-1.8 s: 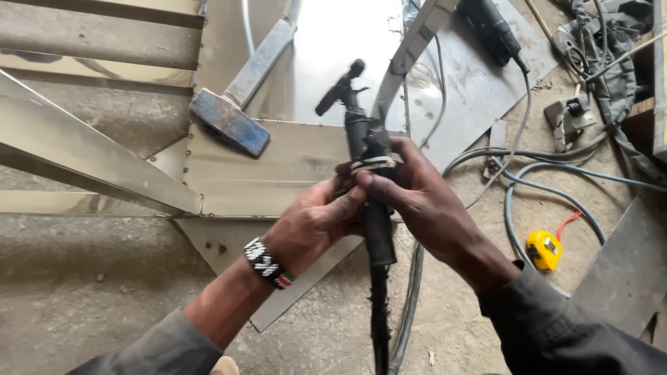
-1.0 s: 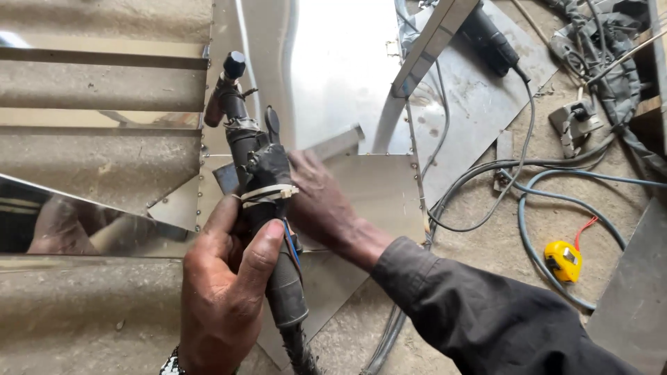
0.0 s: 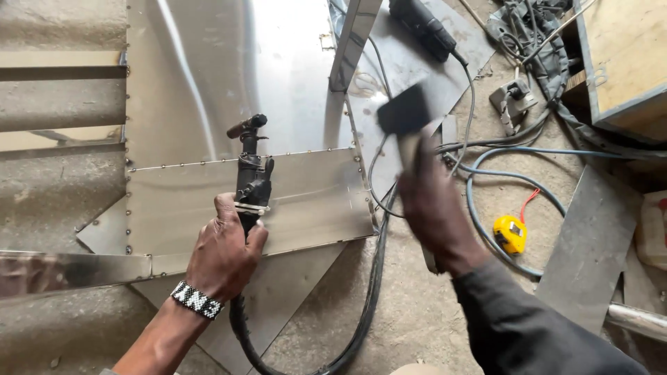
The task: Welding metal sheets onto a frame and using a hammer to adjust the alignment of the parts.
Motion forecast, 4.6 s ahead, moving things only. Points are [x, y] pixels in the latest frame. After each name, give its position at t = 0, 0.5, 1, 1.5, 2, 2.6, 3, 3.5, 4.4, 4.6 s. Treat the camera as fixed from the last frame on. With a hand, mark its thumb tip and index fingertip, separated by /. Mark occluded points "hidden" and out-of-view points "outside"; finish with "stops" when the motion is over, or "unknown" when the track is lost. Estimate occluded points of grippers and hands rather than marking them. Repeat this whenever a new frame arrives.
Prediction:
black TIG welding torch: [251, 198] [253, 199] [258, 202] [258, 204] [295, 195] [485, 140] [408, 159] [407, 156] [398, 170] [401, 170]
blue-headed hammer with metal handle: [413, 151] [399, 160] [401, 140] [387, 176] [447, 265] [452, 282] stops
left hand: [262, 225]/[242, 203] [255, 229]/[235, 212] [253, 234]/[242, 223] [255, 233]/[241, 217] [297, 221]/[286, 207] [431, 266]/[425, 249] [365, 239]/[371, 238] [337, 218]/[348, 212] [360, 213]/[372, 196] [321, 194]/[337, 191]
right hand: [405, 175]/[419, 130] [382, 191]/[395, 154] [381, 171]/[397, 135] [375, 196]/[386, 167] [444, 279]/[453, 260] [470, 145]/[469, 146] [398, 176]/[410, 125] [399, 177]/[409, 128] [387, 188]/[412, 137] [390, 187]/[412, 138]

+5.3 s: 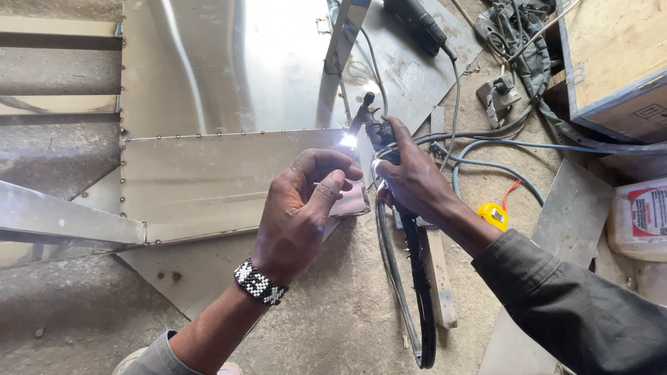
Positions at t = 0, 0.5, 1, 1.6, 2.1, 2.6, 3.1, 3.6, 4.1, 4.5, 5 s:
black TIG welding torch: [385, 143] [388, 142] [388, 132] [388, 132] [385, 132] [385, 136] [392, 132] [396, 133] [402, 165] [402, 167] [394, 173]
left hand: [342, 174]/[356, 169] [317, 170]/[333, 165] [294, 170]/[311, 164] [297, 171]/[313, 164] [302, 176]/[318, 171] [296, 171]/[313, 168] [291, 172]/[309, 168] [290, 169]/[307, 169] [289, 172]/[307, 170] [297, 178]/[315, 176] [302, 181]/[318, 181]
right hand: [378, 164]/[389, 113] [377, 159]/[397, 109] [379, 147]/[398, 100] [379, 149]/[397, 102] [374, 152]/[388, 104] [374, 152]/[390, 107] [382, 150]/[402, 111] [385, 154]/[404, 115] [398, 187]/[413, 141] [393, 189]/[407, 142] [389, 197]/[400, 144]

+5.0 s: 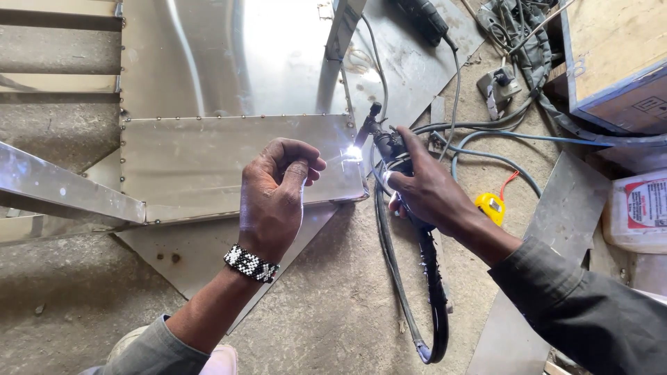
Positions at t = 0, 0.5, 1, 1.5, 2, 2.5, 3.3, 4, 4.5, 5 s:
black TIG welding torch: [394, 155] [399, 156] [423, 156] [417, 164] [416, 181] [409, 188] [414, 189] [413, 201] [413, 199] [411, 205]
left hand: [303, 159]/[319, 159] [306, 163]/[324, 161] [335, 193]/[329, 157] [358, 208]/[366, 207] [330, 180]/[345, 182] [396, 204]/[403, 183] [345, 177]/[359, 192] [348, 178]/[360, 194] [354, 185]/[367, 197] [383, 214]/[395, 222]
right hand: [389, 178]/[400, 127] [391, 176]/[404, 129] [412, 180]/[430, 133] [410, 186]/[424, 138] [409, 204]/[417, 155] [403, 208]/[406, 154] [406, 212]/[412, 160] [411, 226]/[412, 170] [409, 225]/[411, 172] [405, 228]/[414, 175]

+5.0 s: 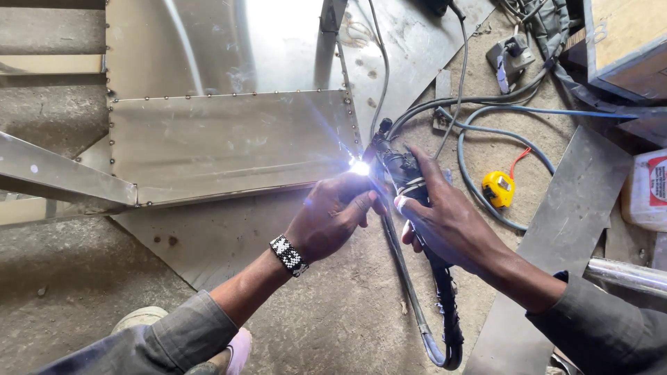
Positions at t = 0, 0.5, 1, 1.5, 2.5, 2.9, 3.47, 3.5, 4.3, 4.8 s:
black TIG welding torch: [407, 179] [407, 175] [399, 170] [404, 172] [393, 184] [397, 181] [402, 167] [401, 167] [381, 196] [371, 203]
left hand: [377, 188]/[389, 198] [301, 158]/[317, 155] [264, 177]/[284, 175] [286, 184]/[308, 180] [334, 225]/[354, 210] [309, 202]/[327, 202] [297, 199]/[317, 199] [295, 199]/[316, 198] [244, 195]/[269, 191] [247, 192]/[271, 187]
right hand: [400, 203]/[412, 148] [399, 195]/[411, 142] [387, 192]/[404, 136] [393, 195]/[411, 140] [382, 207]/[404, 151] [384, 200]/[405, 145] [388, 190]/[410, 133] [387, 189]/[410, 132] [369, 199]/[408, 160] [358, 209]/[400, 165]

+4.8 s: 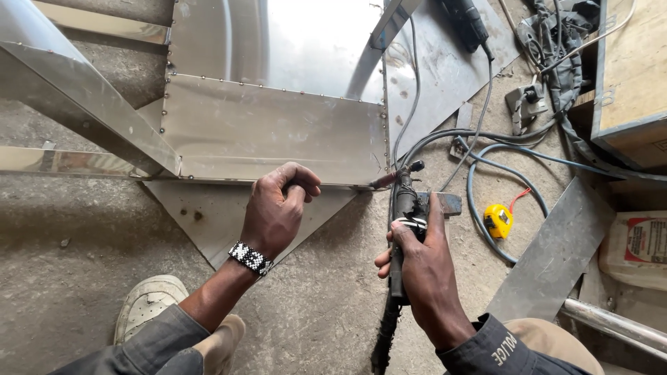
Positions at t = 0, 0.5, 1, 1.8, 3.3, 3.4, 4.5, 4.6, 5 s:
black TIG welding torch: [407, 219] [390, 232] [398, 228] [396, 229] [381, 231] stops
left hand: [296, 188]/[319, 188] [295, 192]/[318, 191] [295, 191]/[318, 190] [295, 193]/[314, 196] [288, 195]/[296, 196] stops
right hand: [399, 223]/[437, 189] [371, 240]/[420, 209] [385, 232]/[431, 203] [379, 233]/[424, 199] [362, 238]/[412, 199] stops

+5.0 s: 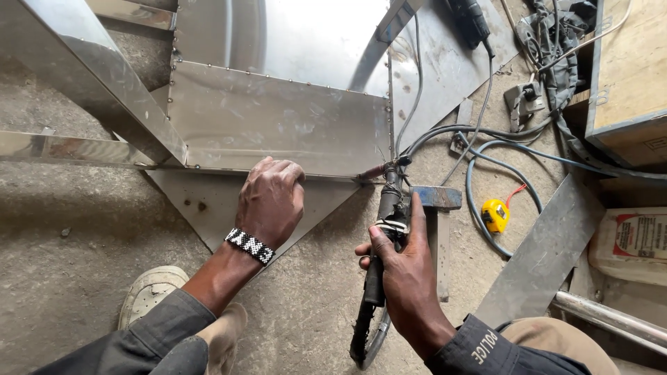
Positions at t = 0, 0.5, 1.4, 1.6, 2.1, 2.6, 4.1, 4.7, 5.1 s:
black TIG welding torch: [391, 221] [388, 223] [381, 219] [378, 219] [368, 224] [368, 227] [337, 219] [331, 224] [339, 218]
left hand: [293, 184]/[302, 188] [291, 184]/[301, 183] [281, 178]/[291, 179] [281, 178]/[291, 179] [280, 177]/[290, 179] [279, 178]/[287, 181] [261, 177]/[274, 182] stops
right hand: [374, 228]/[420, 188] [367, 234]/[414, 189] [365, 227]/[408, 184] [362, 227]/[405, 182] [353, 232]/[396, 187] [349, 236]/[396, 190] [316, 229]/[370, 185] [305, 231]/[365, 191] [315, 223]/[373, 183]

